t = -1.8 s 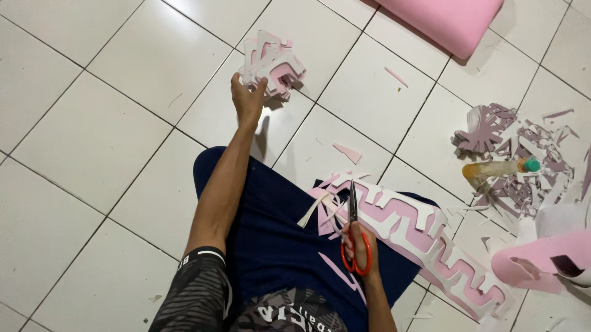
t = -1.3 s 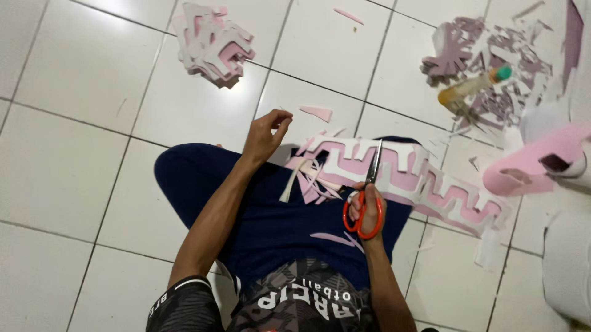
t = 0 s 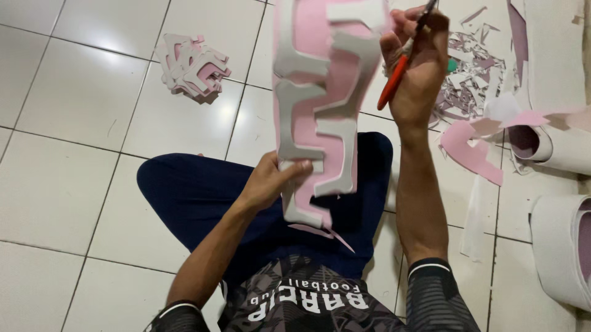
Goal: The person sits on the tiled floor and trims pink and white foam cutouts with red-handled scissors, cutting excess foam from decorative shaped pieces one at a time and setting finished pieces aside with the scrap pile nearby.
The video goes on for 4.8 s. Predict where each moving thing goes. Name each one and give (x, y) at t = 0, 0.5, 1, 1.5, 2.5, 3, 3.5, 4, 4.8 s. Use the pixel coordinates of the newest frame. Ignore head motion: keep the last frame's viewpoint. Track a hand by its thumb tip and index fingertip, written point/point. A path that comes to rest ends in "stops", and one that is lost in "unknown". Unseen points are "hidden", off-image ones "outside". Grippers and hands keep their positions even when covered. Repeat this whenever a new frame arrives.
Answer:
red-handled scissors: (407, 53) (356, 196) (343, 195) (338, 200) (334, 203) (337, 199) (335, 199) (340, 192) (349, 213)
long pink and white foam strip: (319, 101) (293, 103) (293, 114) (288, 115) (284, 117) (304, 122) (306, 128) (296, 129) (304, 111)
left hand: (307, 168)/(312, 166) (300, 127)/(304, 134) (294, 132)/(298, 135) (291, 135)/(295, 139) (303, 146)/(306, 144) (319, 143)/(317, 137) (323, 149)/(322, 145) (303, 163)/(302, 153) (316, 129)/(318, 121)
right hand: (390, 41)/(409, 28) (344, 184)/(342, 185) (330, 196)/(332, 192) (324, 197)/(324, 193) (328, 194)/(325, 205) (331, 195)/(328, 194) (331, 186)/(329, 196) (334, 196)/(332, 200) (350, 211)/(338, 216)

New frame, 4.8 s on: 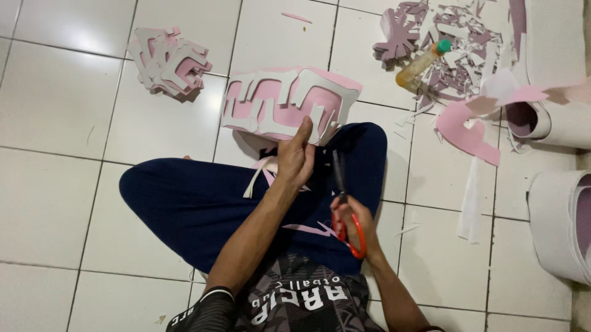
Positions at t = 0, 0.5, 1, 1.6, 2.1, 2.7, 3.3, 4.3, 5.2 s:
red-handled scissors: (344, 205) (349, 199) (346, 200) (348, 193) (370, 193) (351, 191) (334, 183) (336, 189) (337, 187)
long pink and white foam strip: (286, 106) (318, 125) (313, 131) (316, 136) (257, 117) stops
pink and white foam cutout: hidden hidden hidden hidden hidden (314, 118) (289, 122) (303, 141) (301, 165)
left hand: (304, 120)/(306, 111) (338, 144)/(338, 136) (337, 150)/(336, 144) (336, 157)/(335, 150) (334, 156)/(326, 146) (325, 135)/(323, 126) (310, 141)/(307, 138) (314, 155)/(312, 148) (310, 146)/(311, 128)
right hand: (345, 204)/(334, 208) (348, 194)/(336, 200) (347, 192)/(334, 204) (350, 188)/(337, 201) (375, 187)/(357, 179) (346, 188)/(339, 189) (336, 183)/(324, 191) (335, 194)/(320, 191) (336, 186)/(321, 194)

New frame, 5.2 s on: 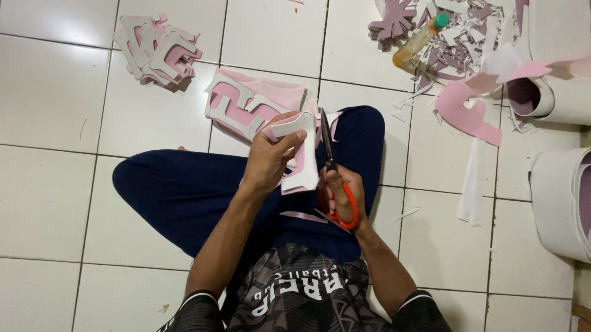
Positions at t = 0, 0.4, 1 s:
pink and white foam cutout: (295, 152) (283, 159) (277, 161)
left hand: (304, 133)/(304, 114) (295, 148)/(301, 131) (287, 150)/(293, 130)
right hand: (332, 173)/(318, 181) (332, 186)/(329, 189) (317, 179)/(338, 164)

